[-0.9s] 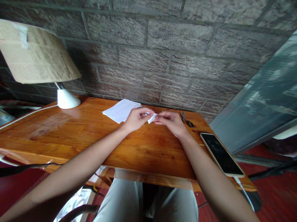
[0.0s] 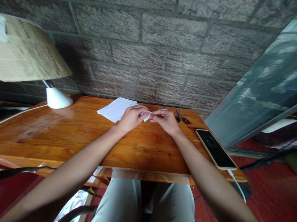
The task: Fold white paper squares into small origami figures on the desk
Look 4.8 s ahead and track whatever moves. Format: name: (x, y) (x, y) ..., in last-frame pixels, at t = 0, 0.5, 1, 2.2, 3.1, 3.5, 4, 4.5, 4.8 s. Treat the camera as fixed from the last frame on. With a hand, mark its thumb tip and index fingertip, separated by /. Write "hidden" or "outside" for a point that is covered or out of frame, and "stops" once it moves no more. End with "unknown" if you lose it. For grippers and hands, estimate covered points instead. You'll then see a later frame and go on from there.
right hand: (149, 116)/(149, 115) (150, 115)/(149, 114) (149, 114)/(151, 113) (151, 115)/(152, 113) (153, 114)/(152, 110) (153, 115)/(154, 111) (154, 115)/(154, 110) (155, 114)/(156, 110) (153, 114)/(161, 112)

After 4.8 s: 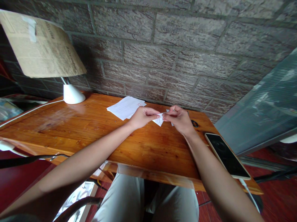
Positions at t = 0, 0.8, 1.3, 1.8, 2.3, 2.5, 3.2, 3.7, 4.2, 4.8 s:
small folded white origami paper: (159, 119) (159, 119) (161, 119) (162, 122) (162, 116) (160, 113) (158, 113) (158, 115) (158, 115) (158, 118)
left hand: (161, 117)/(160, 114) (162, 116)/(160, 116) (162, 118)/(160, 115) (163, 118)/(161, 118) (160, 115)/(159, 114) (159, 113)/(158, 112) (155, 112)/(157, 111) (157, 112)/(158, 112) (159, 113)/(158, 111) (160, 114)/(159, 112)
right hand: (162, 115)/(170, 113) (162, 113)/(167, 112) (162, 113)/(162, 107) (161, 115)/(160, 117) (162, 112)/(165, 107) (163, 113)/(162, 110) (159, 117)/(158, 114) (158, 121)/(162, 119) (159, 120)/(160, 117) (158, 123)/(160, 123)

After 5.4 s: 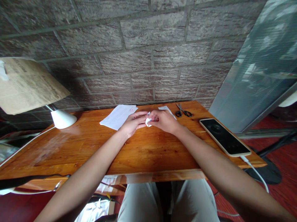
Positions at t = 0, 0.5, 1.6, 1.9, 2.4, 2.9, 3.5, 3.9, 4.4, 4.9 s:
right hand: (149, 123)/(149, 119) (150, 124)/(150, 123) (149, 122)/(151, 123) (146, 122)/(148, 123) (146, 119)/(147, 119) (148, 115)/(151, 115) (251, 164)/(249, 160) (239, 151)/(237, 147) (236, 141)/(234, 140) (154, 121)/(154, 121)

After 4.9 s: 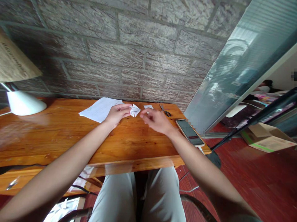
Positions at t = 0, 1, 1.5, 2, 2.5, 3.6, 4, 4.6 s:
small folded white origami paper: (135, 111) (135, 109) (136, 107) (135, 107) (135, 107) (135, 107) (136, 106) (137, 105)
left hand: (133, 109)/(132, 106) (134, 107)/(133, 104) (136, 109)/(134, 107) (135, 111)/(135, 109) (134, 112)/(137, 112) (134, 112)/(137, 112) (134, 112)/(137, 110) (137, 110)/(136, 107)
right hand: (141, 116)/(141, 116) (134, 111)/(134, 113) (135, 110)/(136, 110) (134, 111)/(135, 110) (135, 110)/(136, 110) (134, 110)/(136, 109) (136, 109)/(138, 107) (136, 107)/(140, 104)

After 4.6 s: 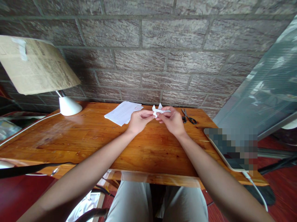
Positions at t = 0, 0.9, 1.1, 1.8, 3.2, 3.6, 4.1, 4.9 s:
left hand: (157, 116)/(156, 113) (155, 114)/(154, 111) (154, 114)/(152, 112) (153, 114)/(149, 113) (152, 113)/(154, 110) (154, 115)/(156, 103) (157, 115)/(156, 112) (155, 113)/(155, 110)
right hand: (156, 113)/(160, 110) (158, 113)/(160, 118) (157, 114)/(157, 118) (156, 114)/(156, 119) (158, 114)/(160, 106) (158, 116)/(158, 111) (156, 116)/(158, 114) (157, 112)/(156, 114)

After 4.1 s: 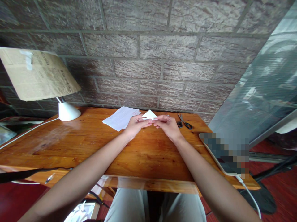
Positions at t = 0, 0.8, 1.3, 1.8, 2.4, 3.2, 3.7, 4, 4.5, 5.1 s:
small folded white origami paper: (149, 115) (149, 114) (151, 117) (150, 117) (147, 115) (150, 125) (148, 121) stops

